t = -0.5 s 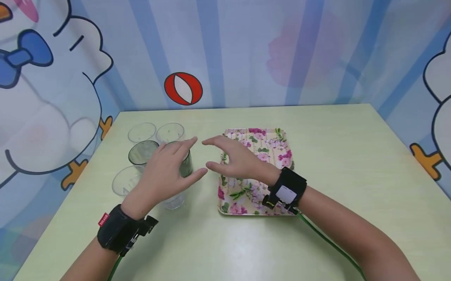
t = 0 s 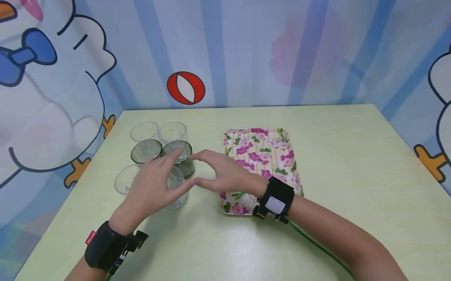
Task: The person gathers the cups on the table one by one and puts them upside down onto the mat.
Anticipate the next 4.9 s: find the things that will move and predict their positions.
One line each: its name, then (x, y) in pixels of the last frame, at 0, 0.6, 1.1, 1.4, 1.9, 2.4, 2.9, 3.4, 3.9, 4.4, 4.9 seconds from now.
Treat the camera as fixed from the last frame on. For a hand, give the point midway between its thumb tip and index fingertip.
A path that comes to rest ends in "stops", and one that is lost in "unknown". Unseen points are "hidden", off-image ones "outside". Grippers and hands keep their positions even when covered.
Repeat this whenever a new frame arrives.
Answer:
clear faceted cup: (173, 188) (173, 188) (171, 187) (171, 186) (171, 186) (171, 186) (174, 181) (184, 168) (202, 156) (218, 143) (232, 136)
left hand: (191, 163) (178, 173) (174, 178) (171, 180) (171, 179) (172, 180) (178, 175) (186, 163) (201, 152) (216, 137) (229, 131)
right hand: (194, 167) (185, 177) (183, 180) (181, 182) (180, 182) (181, 183) (187, 175) (197, 166) (214, 155) (229, 143) (241, 135)

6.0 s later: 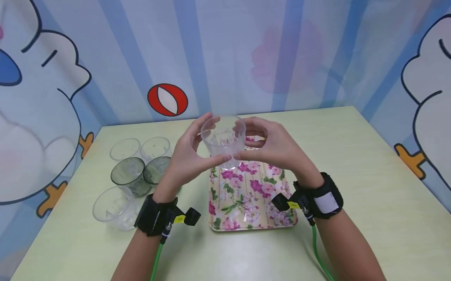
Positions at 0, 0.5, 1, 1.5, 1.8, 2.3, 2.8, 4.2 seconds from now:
clear faceted cup: (224, 141) (225, 136) (228, 132) (228, 130) (229, 129) (228, 126) (227, 125) (223, 124)
left hand: (221, 135) (219, 131) (225, 137) (226, 140) (224, 138) (220, 136) (217, 135) (209, 130)
right hand: (234, 140) (236, 137) (238, 133) (238, 132) (238, 131) (238, 129) (239, 130) (238, 135)

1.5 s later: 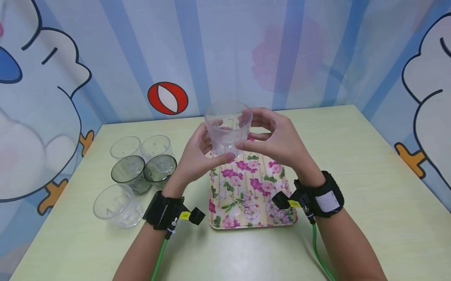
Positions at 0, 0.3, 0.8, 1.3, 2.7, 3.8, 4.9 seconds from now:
left hand: (226, 139) (224, 137) (221, 135) (217, 133) (209, 129) (207, 126) (206, 125)
right hand: (238, 131) (238, 130) (238, 127) (239, 129) (238, 133) (233, 140) (229, 149)

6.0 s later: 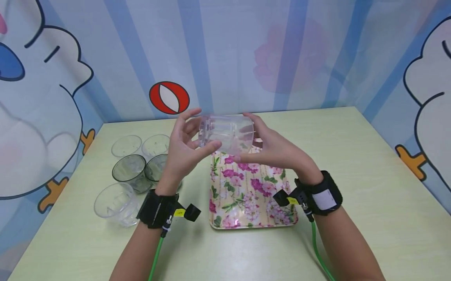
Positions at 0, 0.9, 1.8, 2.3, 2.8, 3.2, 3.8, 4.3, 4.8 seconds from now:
clear faceted cup: (227, 134) (232, 144) (231, 141) (230, 136) (228, 129) (227, 129) (225, 129) (227, 135) (232, 141)
left hand: (210, 127) (221, 135) (216, 128) (210, 124) (212, 128) (214, 129) (212, 129) (217, 132) (222, 135)
right hand: (237, 135) (233, 144) (231, 143) (229, 138) (229, 134) (229, 134) (226, 135) (235, 128) (236, 131)

